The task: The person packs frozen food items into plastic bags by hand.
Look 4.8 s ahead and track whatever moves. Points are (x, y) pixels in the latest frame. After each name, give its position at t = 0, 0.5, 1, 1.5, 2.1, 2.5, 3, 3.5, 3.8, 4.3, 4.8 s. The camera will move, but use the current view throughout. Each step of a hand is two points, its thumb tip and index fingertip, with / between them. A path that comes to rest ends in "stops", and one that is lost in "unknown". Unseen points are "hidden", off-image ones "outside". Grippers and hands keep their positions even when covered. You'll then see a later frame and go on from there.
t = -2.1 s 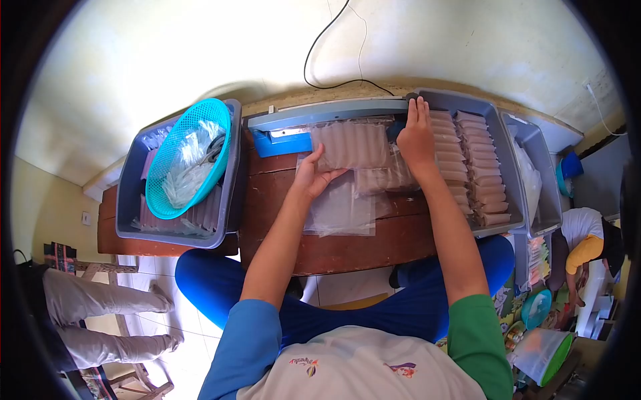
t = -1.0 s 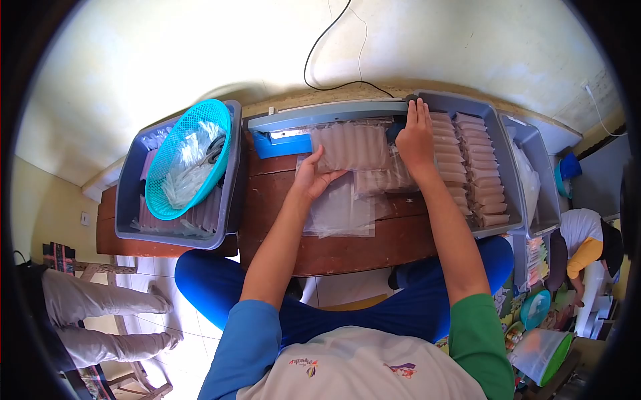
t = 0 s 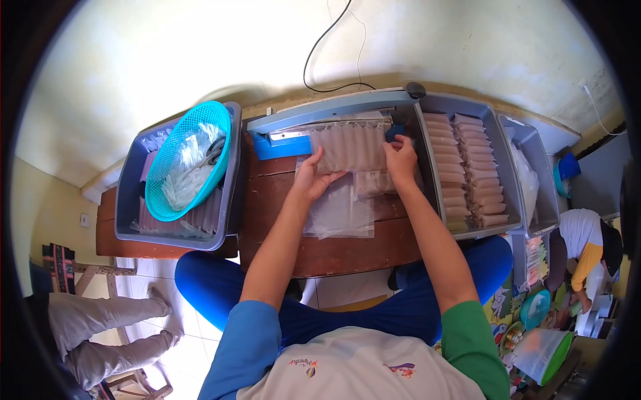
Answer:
clear pack of brown ice sticks: (349, 148) (348, 146) (348, 147) (345, 147) (341, 147) (339, 151) (326, 171) (320, 178) (321, 182) stops
right hand: (387, 143)/(398, 133) (374, 145)/(380, 136) (374, 146)/(378, 132) (372, 149)/(374, 131) (370, 148)/(372, 134) (362, 162)/(366, 138) (351, 193)/(354, 173) (342, 189)/(342, 173) (344, 183)/(342, 173) (349, 178)/(347, 169) (351, 175)/(351, 165)

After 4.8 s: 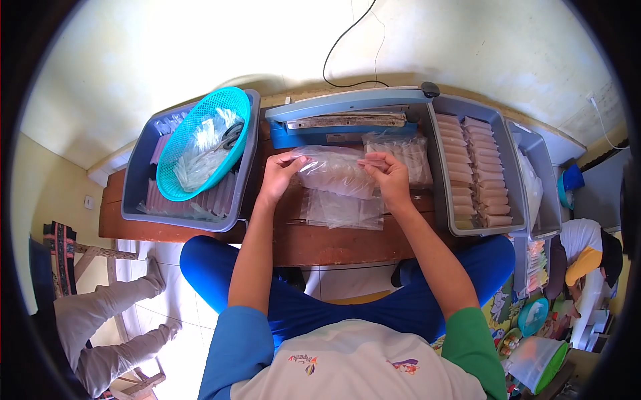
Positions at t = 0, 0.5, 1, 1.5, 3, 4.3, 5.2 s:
clear pack of brown ice sticks: (337, 174) (334, 172) (366, 158) (387, 158) (398, 157) (400, 158) (408, 159)
left hand: (306, 159)/(310, 159) (310, 173)/(310, 156) (343, 156)/(341, 146) (364, 166)/(350, 144) (373, 171)/(356, 149) (376, 150)/(366, 144) (382, 164)/(377, 145)
right hand: (366, 166)/(366, 156) (359, 193)/(362, 170) (394, 159)/(408, 137) (410, 183)/(405, 161) (416, 184)/(416, 169) (404, 178)/(402, 180) (408, 200)/(411, 187)

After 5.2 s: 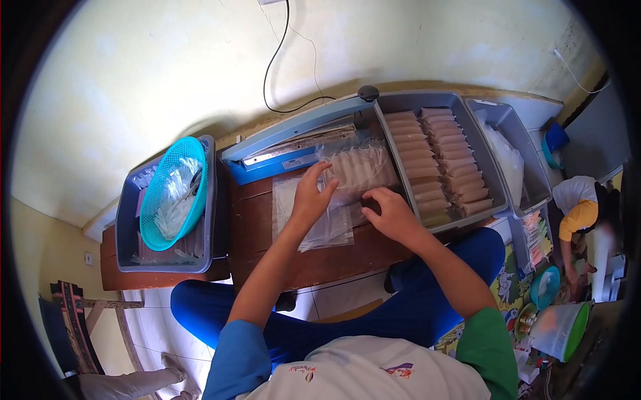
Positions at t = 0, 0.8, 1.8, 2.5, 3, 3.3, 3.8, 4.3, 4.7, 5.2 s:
left hand: (335, 181)/(327, 163) (341, 160)/(338, 149) (344, 159)/(342, 149) (340, 160)/(337, 149) (341, 175)/(335, 157) (341, 183)/(333, 161) (360, 193)/(352, 172) (415, 197)/(416, 189) (420, 200)/(419, 197) (420, 201)/(420, 199)
right hand: (366, 211)/(367, 197) (363, 153)/(367, 149) (357, 147)/(361, 141) (358, 152)/(364, 153) (351, 162)/(363, 149) (352, 174)/(358, 150) (378, 195)/(377, 176) (442, 197)/(438, 192) (440, 210)/(434, 204) (442, 212)/(435, 209)

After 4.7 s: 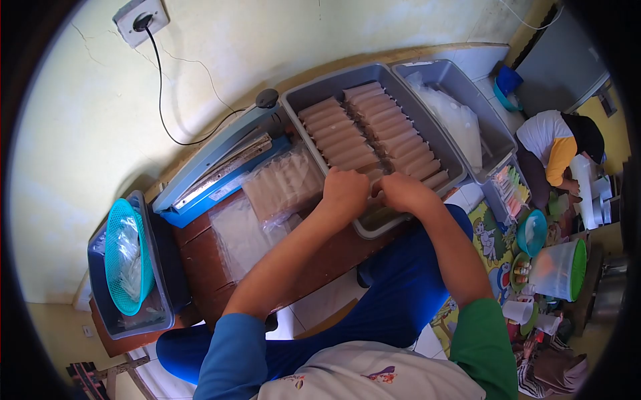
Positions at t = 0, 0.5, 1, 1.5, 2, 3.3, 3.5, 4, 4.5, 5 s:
clear plastic bag: (244, 235) (244, 235) (244, 235) (244, 235) (244, 235) (227, 254) (219, 256) (212, 271) (204, 267) (211, 254)
brown ice stick: (375, 187) (377, 192) (383, 185) (292, 212) (279, 238) hidden hidden hidden hidden (291, 243)
left hand: (358, 198)/(357, 194) (361, 197)/(361, 193) (380, 201)/(370, 188) (303, 235)/(292, 212) (258, 268)/(256, 263) (223, 265)/(223, 263) (215, 262)/(213, 260) (190, 256)/(184, 253) (171, 252)/(166, 250) (182, 249)/(185, 250)
right hand: (386, 201)/(377, 196) (389, 203)/(381, 200) (394, 187)/(389, 179) (306, 219)/(295, 206) (297, 246)/(293, 243) (265, 251)/(265, 248) (259, 248)/(258, 245) (239, 238)/(239, 235) (243, 244)/(236, 235) (252, 207)/(252, 206)

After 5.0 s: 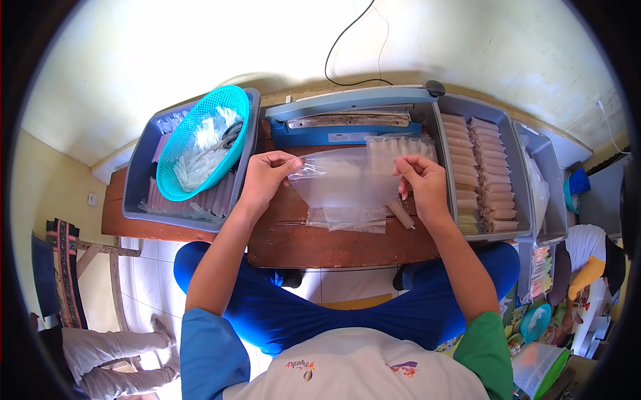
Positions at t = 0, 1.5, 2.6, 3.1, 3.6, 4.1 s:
clear plastic bag: (346, 180) (325, 196) (330, 199) (326, 187) (330, 183) (331, 181)
left hand: (301, 161)/(301, 164) (330, 230)/(328, 226) (329, 223)/(324, 219) (330, 210)/(330, 206) (331, 199)/(329, 195) (327, 202)/(323, 195)
right hand: (398, 162)/(395, 162) (359, 204)/(356, 202) (349, 233)/(342, 224) (318, 209)/(313, 187) (348, 223)/(349, 217) (404, 216)/(406, 205)

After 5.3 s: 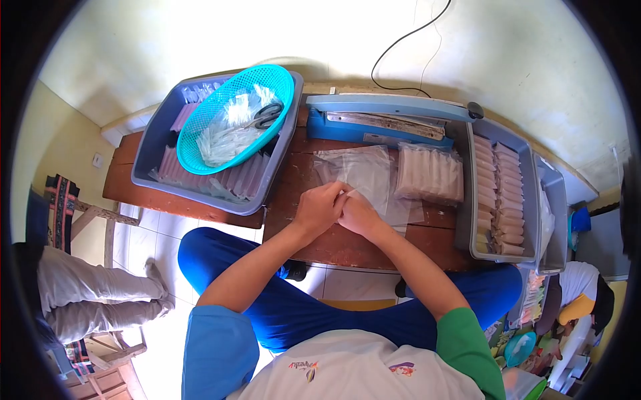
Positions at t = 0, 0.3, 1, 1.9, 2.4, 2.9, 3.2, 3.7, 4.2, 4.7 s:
brown ice stick: (342, 189) (339, 185) (332, 177) stops
brown ice stick: hidden hidden hidden (494, 226) (492, 218) (489, 219) (486, 224) (500, 215) (448, 210) (391, 221)
left hand: (347, 196)/(344, 190) (350, 198)/(347, 192) (351, 201)/(349, 195) (424, 218)/(422, 208) (485, 216)/(487, 214) (477, 216)/(477, 216) (476, 220)/(474, 216) (493, 230)/(491, 215) (439, 224)/(432, 210) (351, 221)/(359, 202)
right hand: (334, 207)/(332, 203) (329, 202)/(327, 192) (328, 201)/(327, 172) (426, 230)/(429, 229) (490, 224)/(488, 220) (489, 220)/(485, 221) (482, 231)/(478, 227) (498, 222)/(496, 207) (447, 212)/(444, 199) (390, 243)/(383, 232)

